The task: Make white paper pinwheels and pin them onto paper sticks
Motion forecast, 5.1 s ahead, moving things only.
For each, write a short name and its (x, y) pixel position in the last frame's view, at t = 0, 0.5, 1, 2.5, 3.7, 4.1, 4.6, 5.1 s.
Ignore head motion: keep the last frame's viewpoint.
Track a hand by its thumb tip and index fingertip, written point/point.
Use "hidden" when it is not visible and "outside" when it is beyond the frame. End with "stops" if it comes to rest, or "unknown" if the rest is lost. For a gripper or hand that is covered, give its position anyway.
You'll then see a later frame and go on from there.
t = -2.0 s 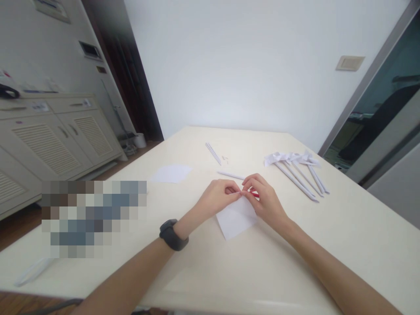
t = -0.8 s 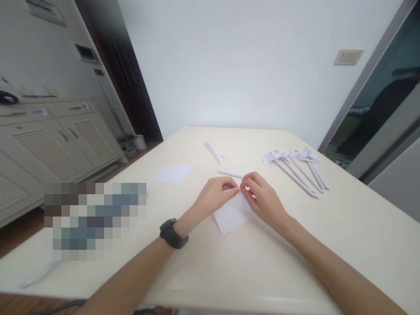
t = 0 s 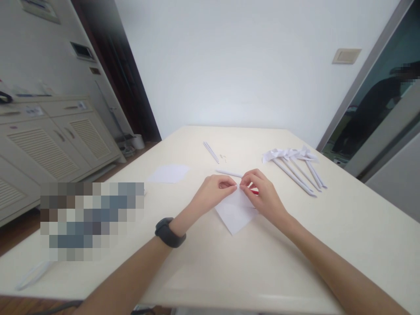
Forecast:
left hand: (236, 188)/(238, 192) (237, 188)/(239, 194) (238, 188)/(240, 195) (236, 191)/(237, 197) (235, 191)/(235, 198) (234, 190)/(237, 197) (233, 190)/(234, 200) (234, 191)/(234, 200)
right hand: (245, 187)/(243, 191) (240, 188)/(242, 190) (241, 187)/(243, 191) (243, 192)/(239, 194) (240, 192)/(241, 196) (240, 193)/(241, 195) (239, 193)/(243, 199) (239, 193)/(243, 200)

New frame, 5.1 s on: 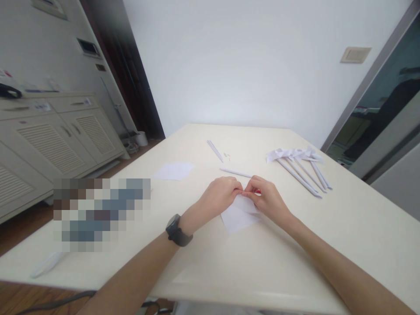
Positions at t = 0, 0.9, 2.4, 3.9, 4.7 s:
white paper square with diagonal cuts: (239, 211) (243, 209) (242, 204) stops
left hand: (239, 189)/(240, 198) (245, 189)/(245, 193) (243, 185)/(246, 186) (245, 184)/(247, 186) (247, 185)/(248, 188)
right hand: (244, 192)/(249, 198) (249, 187)/(249, 192) (252, 187)/(251, 188) (252, 184)/(251, 185) (252, 186)/(254, 188)

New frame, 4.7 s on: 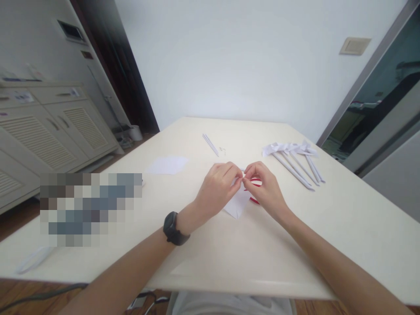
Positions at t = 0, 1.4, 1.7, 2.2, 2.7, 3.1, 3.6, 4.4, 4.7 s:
left hand: (240, 178)/(240, 182) (242, 173)/(242, 176) (239, 172)/(239, 175) (238, 175)/(239, 168) (238, 180)/(243, 173) stops

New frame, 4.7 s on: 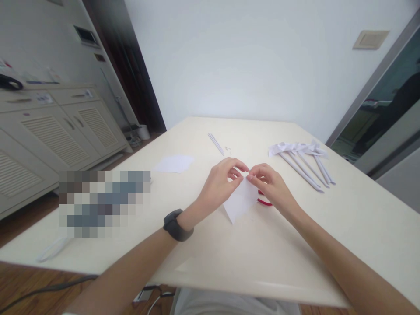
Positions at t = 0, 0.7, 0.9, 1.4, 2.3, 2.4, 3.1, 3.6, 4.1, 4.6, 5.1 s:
left hand: (240, 176)/(249, 172) (240, 177)/(250, 174) (241, 178)/(251, 176) (239, 176)/(248, 174) (240, 176)/(245, 169) (240, 177)/(244, 169) (242, 176)/(243, 168) (242, 176)/(244, 170) (250, 179)/(249, 181) (248, 175)/(248, 180) (249, 174)/(248, 178)

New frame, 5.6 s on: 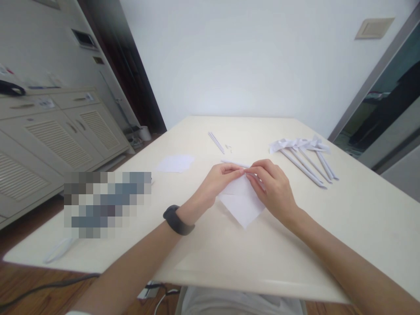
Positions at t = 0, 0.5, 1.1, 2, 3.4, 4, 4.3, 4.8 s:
left hand: (246, 170)/(248, 174) (246, 171)/(248, 174) (250, 176)/(249, 179) (251, 177)/(248, 180) (246, 176)/(246, 178) stops
right hand: (252, 176)/(246, 173) (255, 175)/(245, 172) (252, 174)/(250, 176) (251, 175)/(252, 180) (253, 175)/(248, 176) (254, 176)/(250, 177) stops

